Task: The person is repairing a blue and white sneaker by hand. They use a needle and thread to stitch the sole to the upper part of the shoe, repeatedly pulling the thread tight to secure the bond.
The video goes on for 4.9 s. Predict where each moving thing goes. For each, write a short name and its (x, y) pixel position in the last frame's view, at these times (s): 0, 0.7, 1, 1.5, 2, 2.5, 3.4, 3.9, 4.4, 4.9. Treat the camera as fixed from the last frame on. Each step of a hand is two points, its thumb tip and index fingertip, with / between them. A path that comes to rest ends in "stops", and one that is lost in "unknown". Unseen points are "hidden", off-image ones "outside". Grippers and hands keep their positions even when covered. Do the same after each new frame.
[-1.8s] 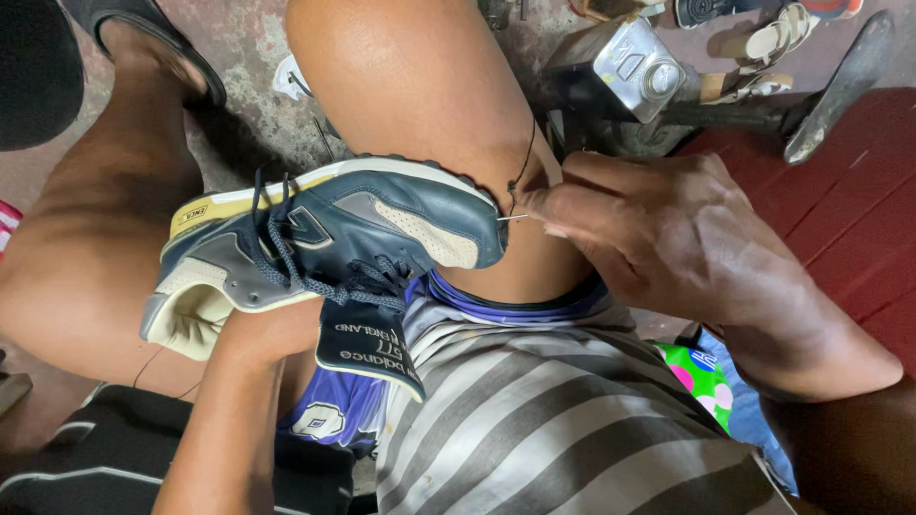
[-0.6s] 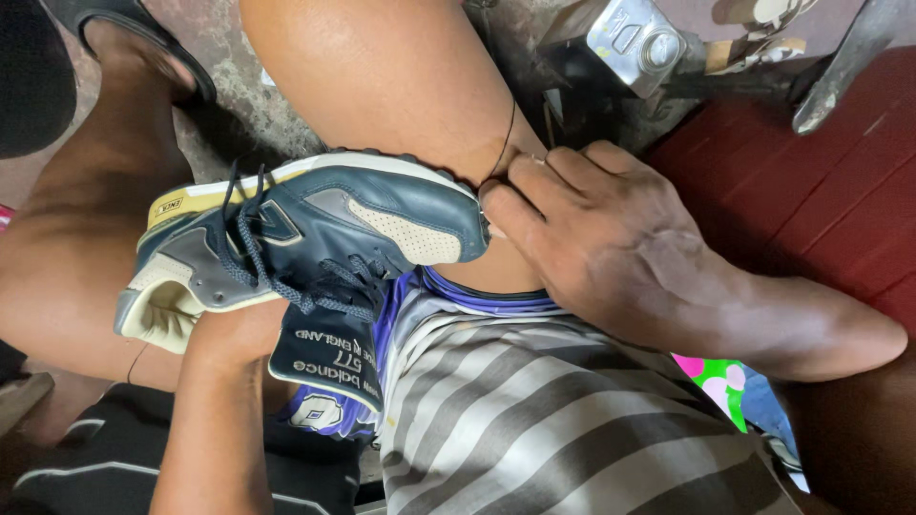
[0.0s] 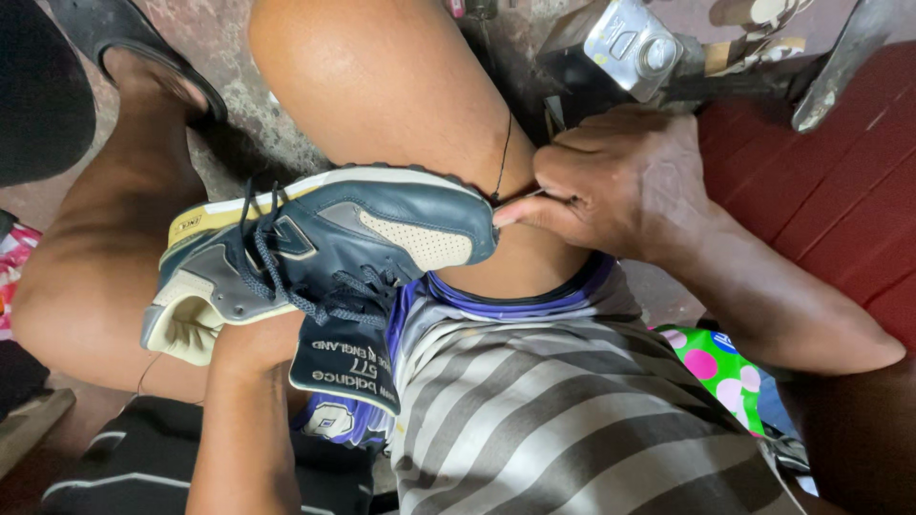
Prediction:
blue and white sneaker: (315, 257) (306, 256) (304, 256) (310, 255) (338, 230) stops
stitching awl with brass-colored handle: (532, 193) (514, 199) (506, 201) (533, 167) hidden hidden (638, 187) (604, 137) (580, 99) (558, 152)
black thread: (501, 172) (492, 180) (493, 175) (490, 181) (484, 196) (503, 162) (534, 212) (511, 160) (503, 191) (542, 136)
left hand: (324, 288)/(323, 257) (322, 294)/(319, 261) (322, 298)/(320, 266) (321, 308)/(315, 275) (252, 376)/(199, 359) (522, 202)/(511, 189) (472, 231)/(439, 149) (534, 260)/(462, 119) (543, 238)/(465, 88) (499, 270)/(498, 184)
right hand: (497, 226)/(579, 196) (519, 206)/(560, 186) (532, 211)/(525, 189) (498, 229)/(582, 188) (530, 203)/(552, 191) (531, 212)/(540, 201) (558, 227)/(564, 217) (547, 117)/(568, 103) (564, 118)/(535, 114) (535, 226)/(516, 181)

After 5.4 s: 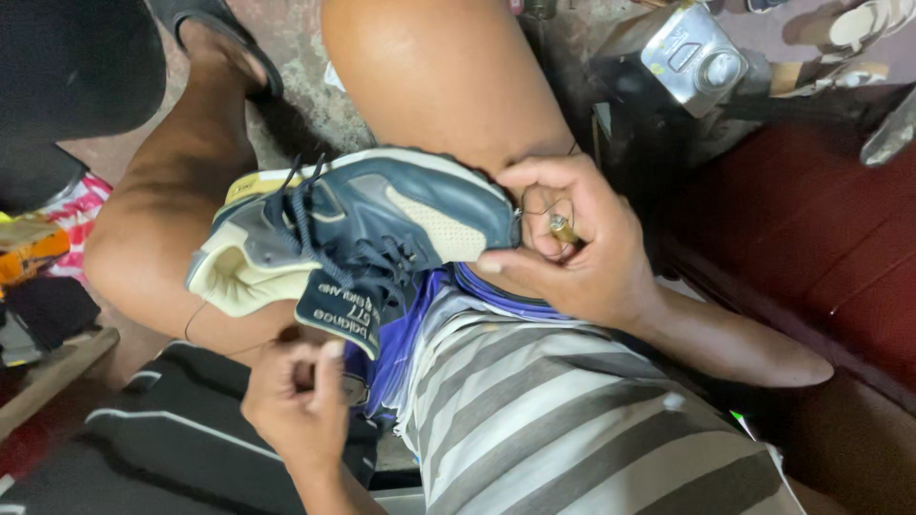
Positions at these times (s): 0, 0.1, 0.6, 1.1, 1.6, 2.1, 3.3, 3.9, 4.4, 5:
blue and white sneaker: (351, 229) (349, 227) (353, 241) (351, 247) (356, 235) (337, 262) (357, 233) (356, 239) (354, 239) (363, 246)
stitching awl with brass-colored handle: (560, 226) (560, 220) (574, 220) (552, 227) (559, 224) (571, 233) (563, 224) (604, 230) (625, 177) (596, 151)
left hand: (333, 342)/(316, 360) (272, 352)/(270, 409) (44, 363)/(53, 381) (355, 305)/(342, 290) (293, 297)/(268, 337) (155, 404)/(114, 424) (342, 282)/(331, 268) (350, 261)/(322, 224) (368, 295)/(359, 260) (358, 288)/(338, 235)
right hand: (479, 267)/(506, 176) (485, 257)/(505, 175) (508, 253)/(529, 177) (486, 265)/(493, 189) (491, 266)/(499, 183) (510, 253)/(530, 185) (496, 264)/(510, 180) (532, 305)/(536, 163) (591, 198)/(582, 212) (562, 161)/(573, 197)

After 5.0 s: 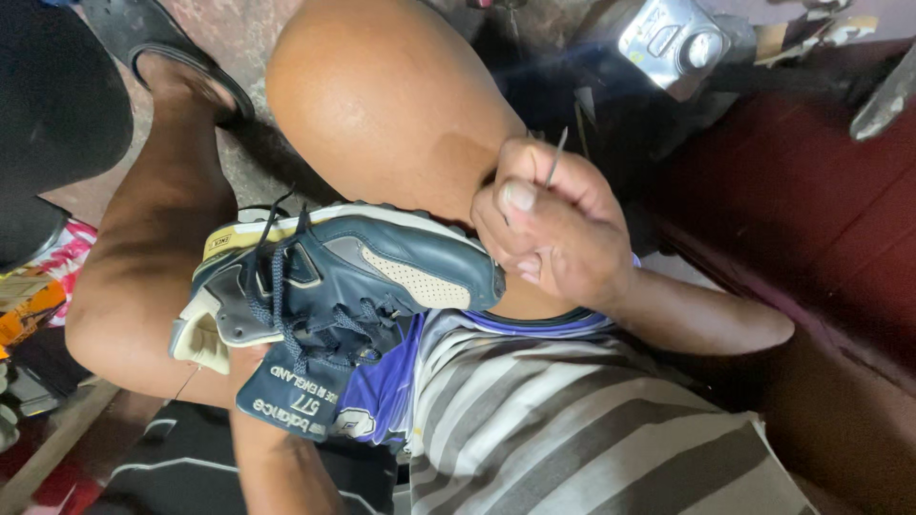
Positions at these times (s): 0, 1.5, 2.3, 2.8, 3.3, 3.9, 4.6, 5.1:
blue and white sneaker: (332, 283) (347, 271) (294, 278) (310, 267) (299, 267) (288, 269) (288, 268) (299, 272)
stitching awl with brass-colored handle: (551, 172) hidden (439, 303) (458, 272) (455, 259) (440, 261) (438, 261) (461, 267)
black thread: (501, 217) (471, 237) stops
left hand: (333, 326)/(308, 269) (391, 279)/(346, 230) (406, 332)/(372, 267) (429, 293)/(441, 280) (443, 283)/(458, 271) (432, 275)/(444, 262) (442, 272)/(440, 260) (446, 282)/(432, 259)
right hand: (516, 188)/(534, 221) (420, 411)/(361, 413) (498, 301)/(451, 289) (508, 268)/(463, 260) (500, 267)/(467, 255) (467, 269)/(451, 251) (462, 270)/(458, 262) (479, 267)/(478, 261)

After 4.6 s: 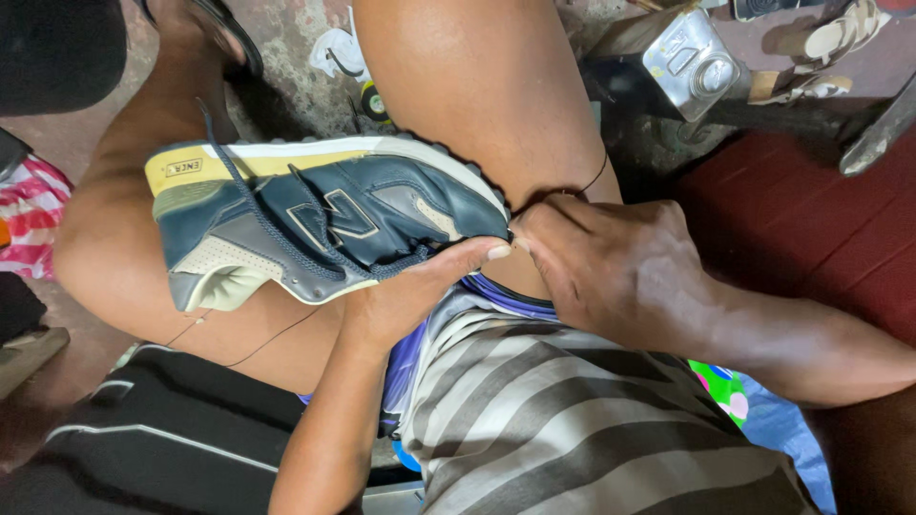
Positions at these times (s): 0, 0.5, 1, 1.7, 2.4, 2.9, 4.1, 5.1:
blue and white sneaker: (326, 222) (347, 225) (364, 236) (354, 243) (387, 211) (438, 167) (344, 213) (348, 230)
stitching awl with brass-colored handle: (512, 233) (537, 243) (546, 249) (549, 245) (592, 182) (611, 155) (612, 207) (533, 218)
black thread: (591, 182) (591, 182) (591, 182) (591, 182) (258, 349) (142, 414) (179, 365) (184, 320)
left hand: (491, 252)/(483, 241) (504, 259)/(486, 236) (449, 271)/(495, 270) (441, 279)/(483, 280) (157, 375)/(187, 377) (317, 341)/(240, 328) (386, 234)/(385, 218) (363, 263)/(364, 239)
right hand: (536, 246)/(534, 236) (557, 244)/(556, 239) (566, 253)/(560, 239) (576, 250)/(561, 234) (610, 228)/(594, 210) (623, 159)/(616, 162) (583, 222)/(562, 207) (588, 229)/(552, 206)

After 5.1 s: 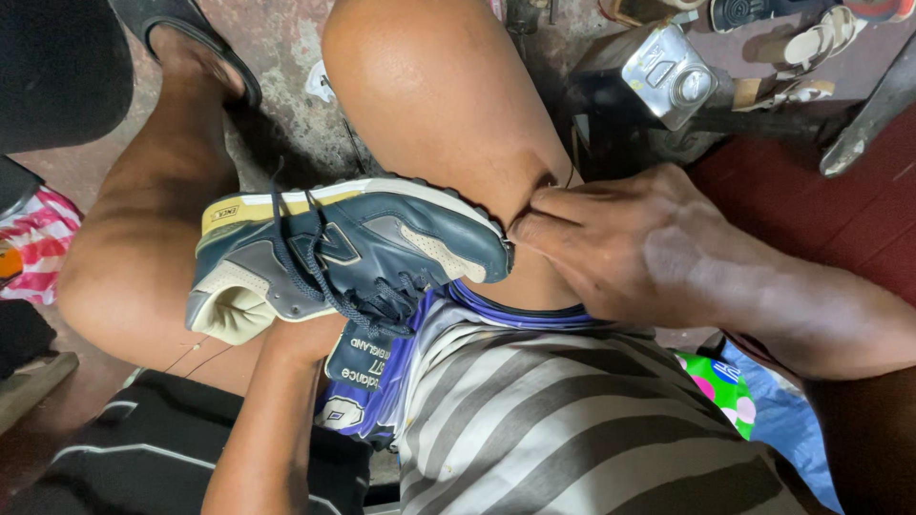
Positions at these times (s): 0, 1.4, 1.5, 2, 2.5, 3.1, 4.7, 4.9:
blue and white sneaker: (346, 257) (338, 255) (333, 256) (336, 256) (337, 266) (407, 265) stops
stitching awl with brass-colored handle: (510, 240) hidden hidden (522, 239) (629, 200) (616, 232) hidden (601, 255)
black thread: (193, 358) (211, 355) (213, 354) (214, 358) (539, 222) (566, 215) (541, 254) (596, 254)
left hand: (362, 288)/(362, 264) (347, 264)/(339, 226) (343, 264)/(336, 227) (339, 281)/(337, 254) (340, 298)/(344, 278) (554, 272)/(552, 243) (471, 252)/(473, 191) (480, 251)/(479, 190)
right hand: (562, 247)/(525, 229) (519, 257)/(515, 245) (540, 251)/(520, 231) (516, 260)/(555, 238) (581, 207)/(658, 207) (562, 263)/(636, 235) (772, 87)/(813, 53) (570, 282)/(570, 210)

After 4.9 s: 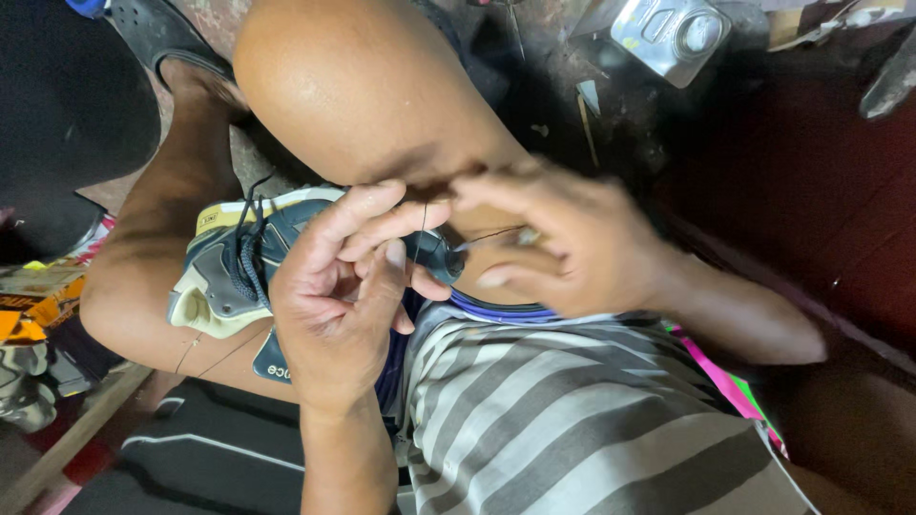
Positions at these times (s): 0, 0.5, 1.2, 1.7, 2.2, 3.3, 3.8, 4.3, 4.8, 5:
blue and white sneaker: (265, 257) (265, 257) (265, 257) (265, 257) (225, 329) (275, 271) (238, 310) (383, 230) (436, 171) (459, 136)
stitching awl with brass-colored handle: (527, 236) (542, 226) (552, 210) (559, 198) (495, 258) (511, 229) (513, 224) (612, 130) hidden hidden
black thread: (479, 239) (477, 223) (474, 222) (487, 210) (196, 376) (485, 214) (146, 362) (259, 326) (325, 251) (183, 339)
left hand: (398, 245)/(386, 186) (493, 286)/(442, 164) (502, 282)/(407, 140) (329, 344)/(269, 326) (317, 375)/(302, 389) (329, 308)/(327, 299) (133, 406)/(172, 438) (187, 391)/(127, 387) (237, 320)/(243, 314) (37, 454)/(58, 447)
right hand: (499, 266)/(489, 194) (481, 270)/(484, 243) (712, 68)/(676, 58) (541, 228)/(511, 179) (434, 301)/(433, 214) (448, 279)/(444, 201) (460, 269)/(464, 189) (583, 194)/(596, 130) (621, 148)/(614, 74) (638, 115)/(663, 127)

